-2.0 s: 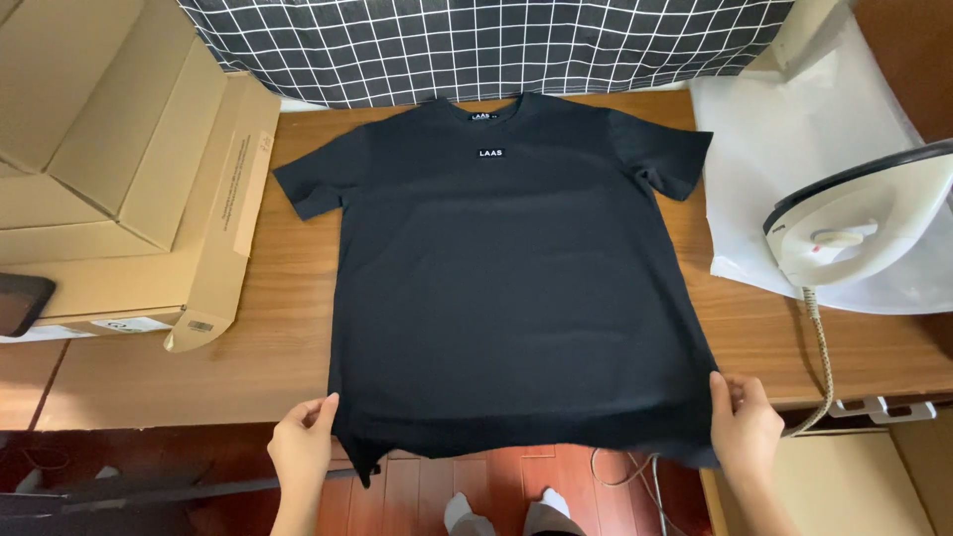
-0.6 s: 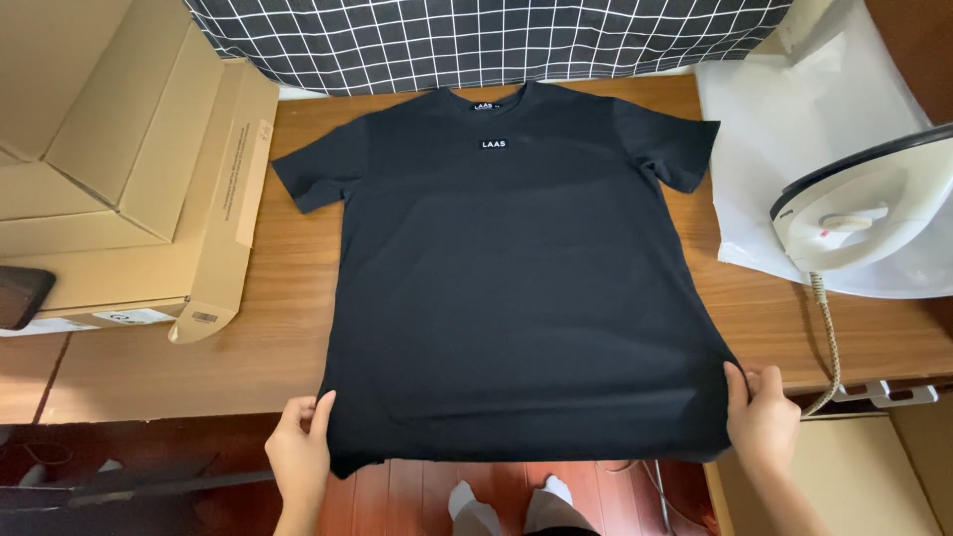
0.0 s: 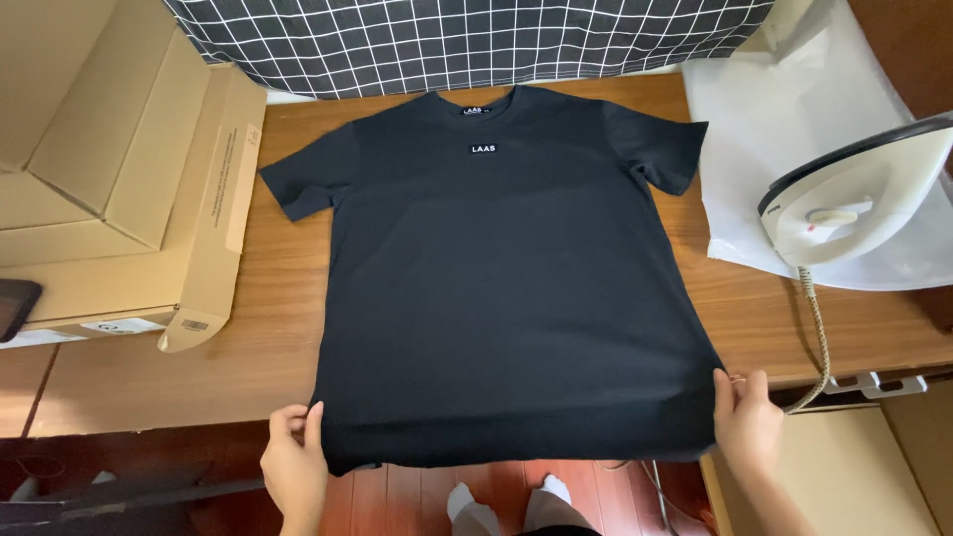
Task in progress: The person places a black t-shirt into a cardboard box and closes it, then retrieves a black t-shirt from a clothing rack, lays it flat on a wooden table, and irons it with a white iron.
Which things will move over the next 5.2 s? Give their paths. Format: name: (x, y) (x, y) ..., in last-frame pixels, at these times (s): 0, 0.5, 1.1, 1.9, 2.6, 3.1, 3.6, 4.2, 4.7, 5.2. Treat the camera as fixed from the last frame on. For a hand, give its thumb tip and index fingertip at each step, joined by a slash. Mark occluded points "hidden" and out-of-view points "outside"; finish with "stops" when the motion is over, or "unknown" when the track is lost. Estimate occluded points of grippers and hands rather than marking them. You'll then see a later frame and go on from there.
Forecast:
black t-shirt: (499, 275) (493, 269) (495, 268) (500, 263) (498, 261) (493, 263) (493, 261) (495, 237) stops
left hand: (317, 408)/(310, 416) (314, 405)/(307, 396) (320, 354)/(312, 358) (320, 338)/(319, 342) (321, 320)/(323, 333) (309, 325)/(304, 337) (319, 326)/(310, 336) (325, 343)/(334, 305) (351, 278)/(339, 253) (353, 257)/(341, 236)
right hand: (721, 375)/(734, 384) (705, 344)/(708, 343) (689, 310)/(693, 314) (686, 292)/(692, 300) (681, 290)/(693, 303) (687, 289)/(700, 298) (687, 291)/(701, 300) (691, 309)/(679, 285) (640, 239)/(644, 215) (632, 212)/(629, 193)

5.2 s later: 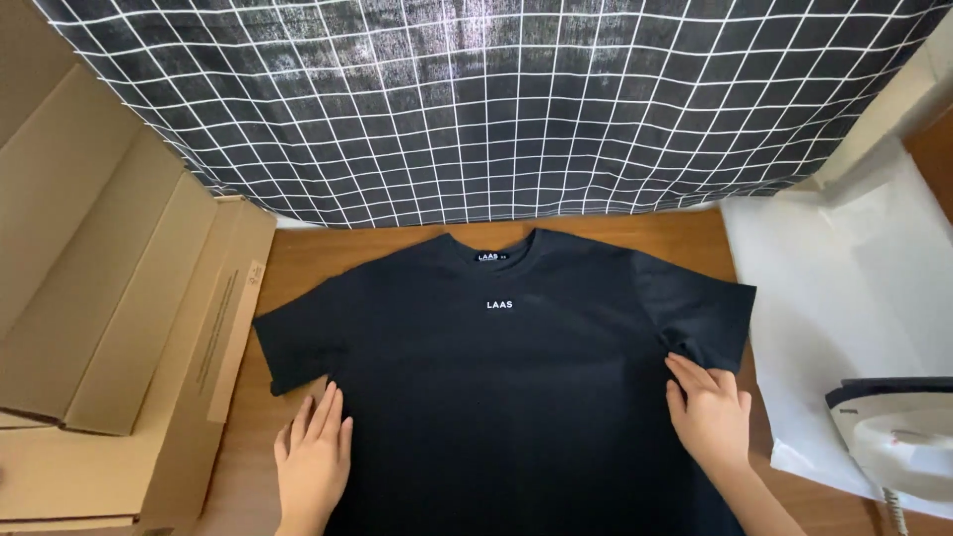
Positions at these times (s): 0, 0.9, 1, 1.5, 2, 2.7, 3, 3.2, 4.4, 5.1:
white iron: (896, 435) (896, 435) (896, 435) (949, 426) (859, 485) outside outside outside outside outside
left hand: (350, 422)/(340, 392) (437, 427)/(436, 396) (442, 430)/(440, 398) (457, 427)/(453, 393) (387, 408)/(379, 381) outside/(289, 528) outside outside outside outside
right hand: (673, 385)/(668, 359) (940, 506)/outside (936, 497)/outside (908, 477)/(922, 477) (907, 475)/(888, 509) outside outside outside outside outside

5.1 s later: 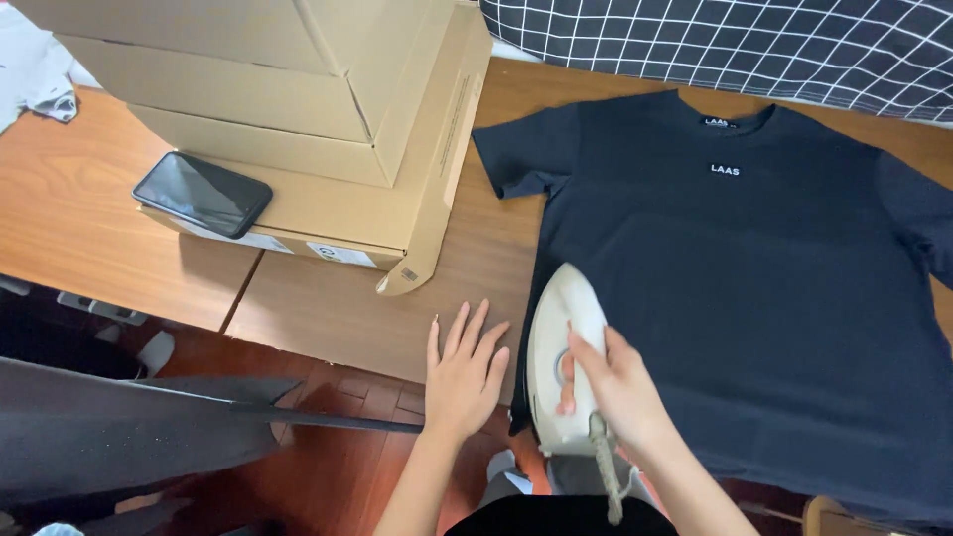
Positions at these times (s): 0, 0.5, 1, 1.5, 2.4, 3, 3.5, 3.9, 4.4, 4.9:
white iron: (569, 362) (581, 385) (603, 374) (641, 399) (688, 450) (736, 402) (777, 482) (874, 495) outside outside
left hand: (504, 352)/(508, 327) (527, 372)/(509, 325) (531, 380)/(510, 321) (524, 380)/(512, 322) (607, 354)/(604, 312) (618, 362)/(599, 312) (621, 363)/(603, 312) (616, 360)/(602, 310) (618, 345)/(602, 309) (621, 349)/(605, 308)
right hand: (569, 333)/(571, 370) (581, 362)/(585, 392) (609, 344)/(612, 376) (648, 378)/(653, 413) (699, 440)/(713, 472) (759, 376)/(761, 428) (799, 469)/(790, 503) (912, 488)/(912, 532) outside outside

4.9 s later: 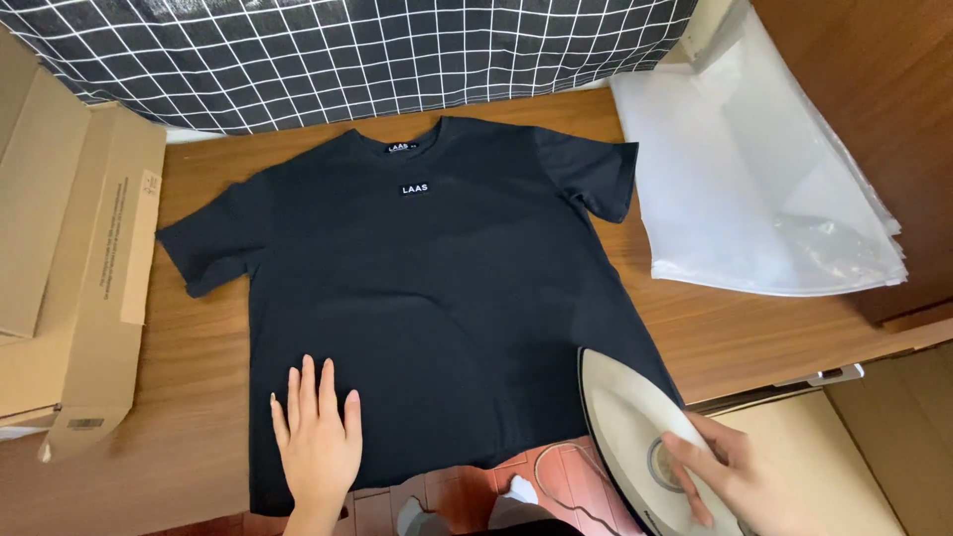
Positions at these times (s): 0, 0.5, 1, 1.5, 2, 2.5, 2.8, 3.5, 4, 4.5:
white iron: (651, 444) (633, 387) (626, 388) (600, 399) (495, 459) (488, 438) (502, 420) (567, 382) (590, 415) (591, 336)
right hand: (666, 430)/(685, 475) (639, 358)/(660, 414) (636, 356)/(656, 414) (605, 377)/(633, 423) (515, 488)/(508, 475) (489, 435)/(502, 449) (504, 405)/(514, 432) (572, 355)/(596, 401) (597, 401)/(621, 427) (599, 300)/(610, 346)

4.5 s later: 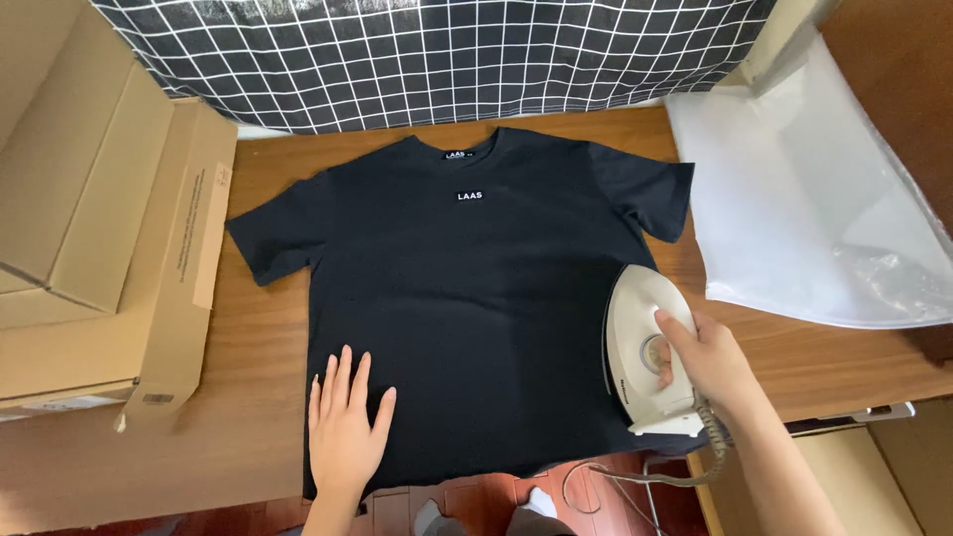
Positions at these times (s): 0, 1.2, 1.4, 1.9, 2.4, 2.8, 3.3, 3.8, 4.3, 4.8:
white iron: (651, 350) (673, 420) (682, 401) (658, 405) (585, 398) (468, 417) (396, 340) (374, 303) (373, 304) (394, 345)
left hand: (389, 393)/(366, 355) (390, 392)/(368, 354) (391, 392)/(368, 354) (383, 392)/(359, 360) (370, 417)/(341, 388) (316, 391)/(298, 363) (283, 346)/(280, 324) (281, 345)/(282, 324) (290, 347)/(301, 322) (279, 345)/(289, 323)
right hand: (661, 314)/(671, 361) (684, 401)/(707, 449) (695, 373)/(703, 430) (668, 398)/(685, 443) (595, 413)/(591, 401) (490, 443)/(470, 421) (405, 339)/(394, 316) (371, 287)/(376, 266) (369, 293)/(366, 278) (398, 343)/(390, 319)

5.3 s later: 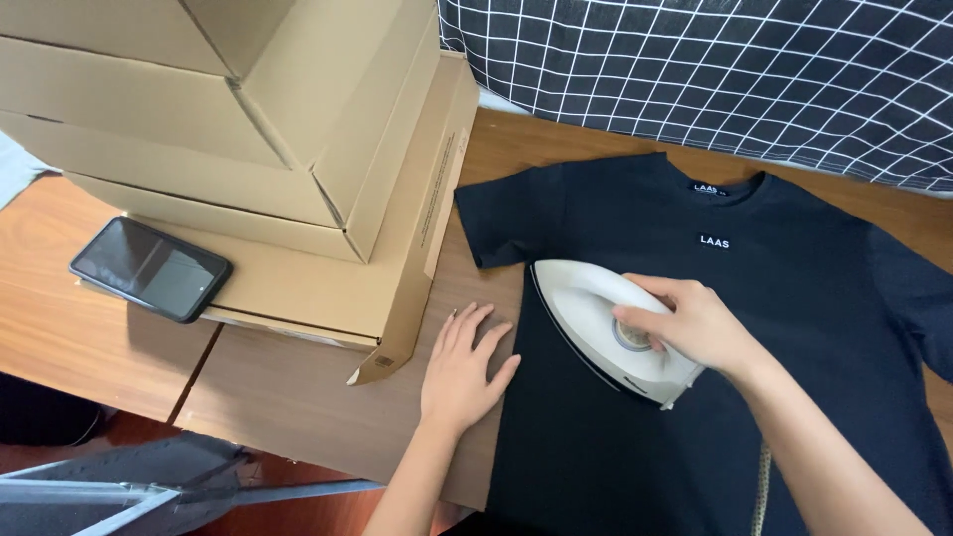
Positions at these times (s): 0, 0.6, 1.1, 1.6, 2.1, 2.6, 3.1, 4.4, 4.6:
white iron: (614, 326) (621, 444) (620, 340) (644, 480) (657, 413) (641, 294) (629, 326) (657, 272) (653, 231)
left hand: (516, 354)/(509, 327) (489, 348)/(509, 324) (491, 347)/(510, 321) (516, 359)/(520, 334) (515, 359)/(512, 326) (513, 349)/(499, 311) (516, 310)/(497, 269) (518, 321)/(503, 280) (519, 321)/(503, 281)
right hand: (620, 313)/(626, 278) (660, 466)/(610, 433) (623, 320)/(621, 300) (674, 507)/(629, 479) (668, 412)/(635, 383) (638, 260)/(639, 277) (633, 308)/(617, 302) (667, 248)/(655, 248) (664, 203)/(662, 225)

